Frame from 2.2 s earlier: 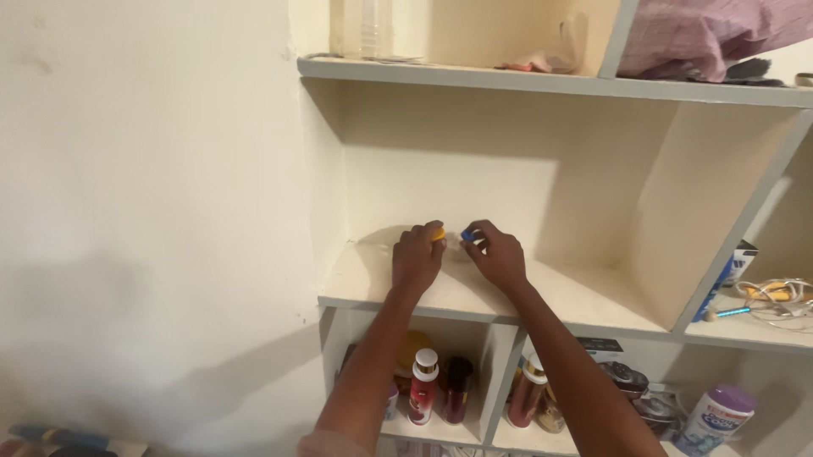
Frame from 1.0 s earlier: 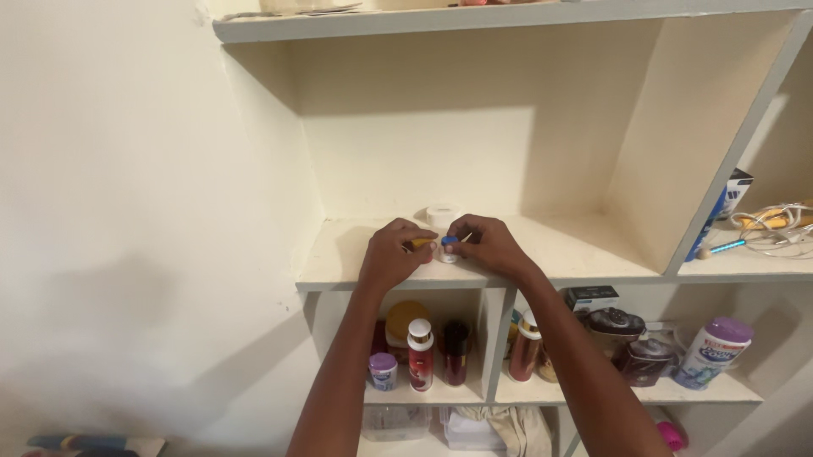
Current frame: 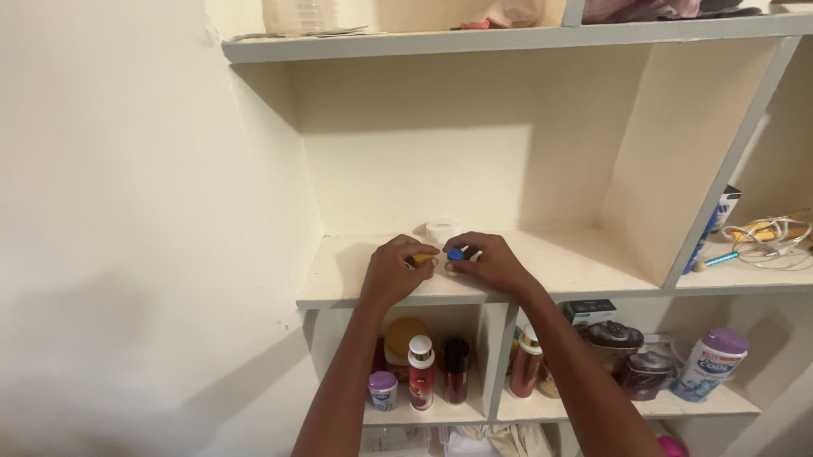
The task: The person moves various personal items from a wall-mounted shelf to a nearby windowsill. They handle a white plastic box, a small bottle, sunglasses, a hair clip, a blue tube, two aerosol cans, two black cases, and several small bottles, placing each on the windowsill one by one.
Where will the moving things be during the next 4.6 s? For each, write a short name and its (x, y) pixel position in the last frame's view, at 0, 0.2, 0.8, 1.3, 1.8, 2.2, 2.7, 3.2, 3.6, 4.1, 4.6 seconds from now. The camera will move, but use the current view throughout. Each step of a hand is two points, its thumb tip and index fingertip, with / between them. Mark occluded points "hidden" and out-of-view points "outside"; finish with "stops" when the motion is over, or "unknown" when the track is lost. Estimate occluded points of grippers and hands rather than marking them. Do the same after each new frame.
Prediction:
left hand: (436, 263)/(436, 253) (435, 263)/(435, 252) (427, 262)/(433, 251) (419, 259)/(429, 250) (421, 259)/(429, 252) (424, 260)/(428, 255) (426, 259)/(430, 255) (421, 260)/(428, 250) (426, 261)/(427, 252) (423, 257)/(425, 243) (429, 259)/(422, 241)

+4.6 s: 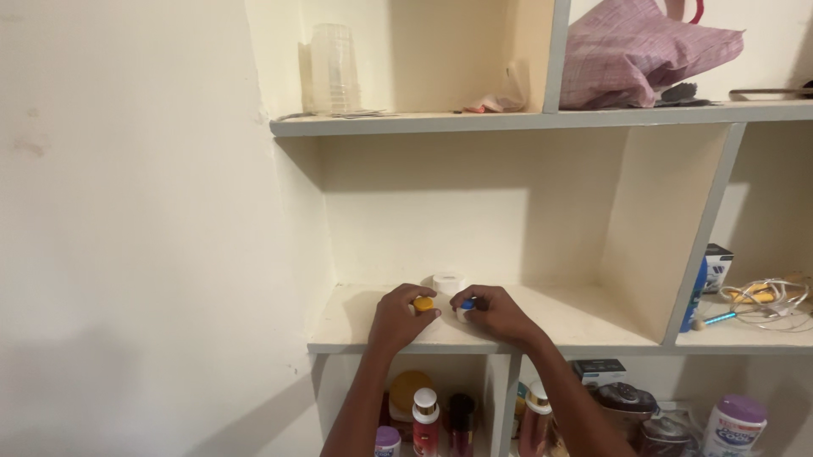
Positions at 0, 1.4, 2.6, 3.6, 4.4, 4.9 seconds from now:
small yellow-capped bottle: (423, 306) (329, 327) outside outside outside outside
small blue-capped jar: (465, 308) (439, 301) outside outside outside outside
left hand: (437, 313)/(431, 295) (360, 320)/(341, 303) outside outside (185, 413)/(182, 391) (405, 308)/(398, 288)
right hand: (467, 317)/(455, 309) (437, 303)/(447, 275) outside outside (209, 441)/(197, 412) (434, 312)/(431, 287)

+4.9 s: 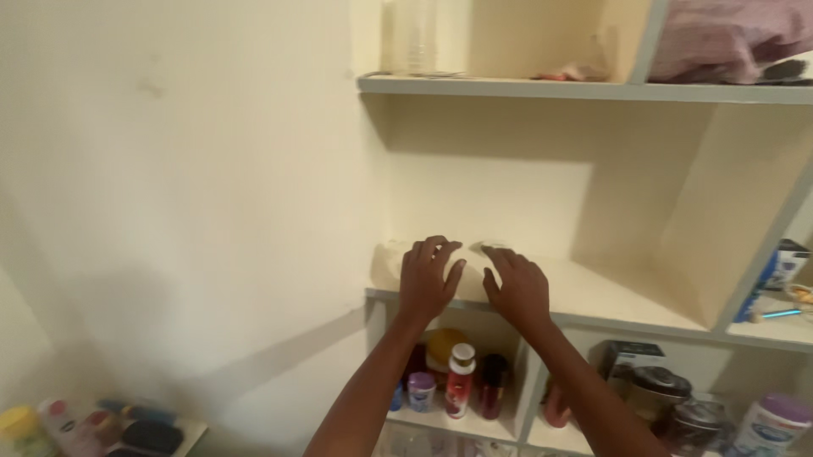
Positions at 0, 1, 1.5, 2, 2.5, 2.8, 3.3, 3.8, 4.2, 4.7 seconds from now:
white plastic box: (494, 248) (501, 252) (498, 251) (486, 253) (481, 261) (480, 262) (479, 266) (379, 291) (231, 371) outside
left hand: (462, 263)/(458, 245) (471, 271)/(456, 243) (470, 273)/(457, 243) (468, 278)/(464, 242) (471, 278)/(467, 246) (473, 276)/(467, 250) (468, 277)/(466, 253) (373, 304)/(373, 278) (244, 380)/(236, 356) outside
right hand: (487, 271)/(487, 248) (503, 272)/(514, 241) (504, 263)/(512, 249) (496, 263)/(496, 245) (492, 267)/(487, 251) (491, 271)/(483, 253) (486, 279)/(484, 257) (394, 304)/(395, 275) (263, 379)/(260, 348) outside

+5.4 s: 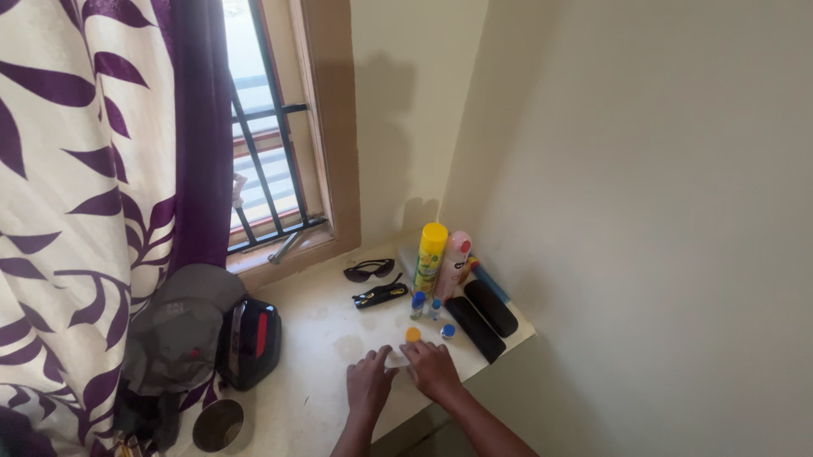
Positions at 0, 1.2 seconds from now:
white plastic box: (396, 359) (410, 403)
left hand: (396, 370)/(388, 348) outside
right hand: (410, 367)/(402, 346) outside

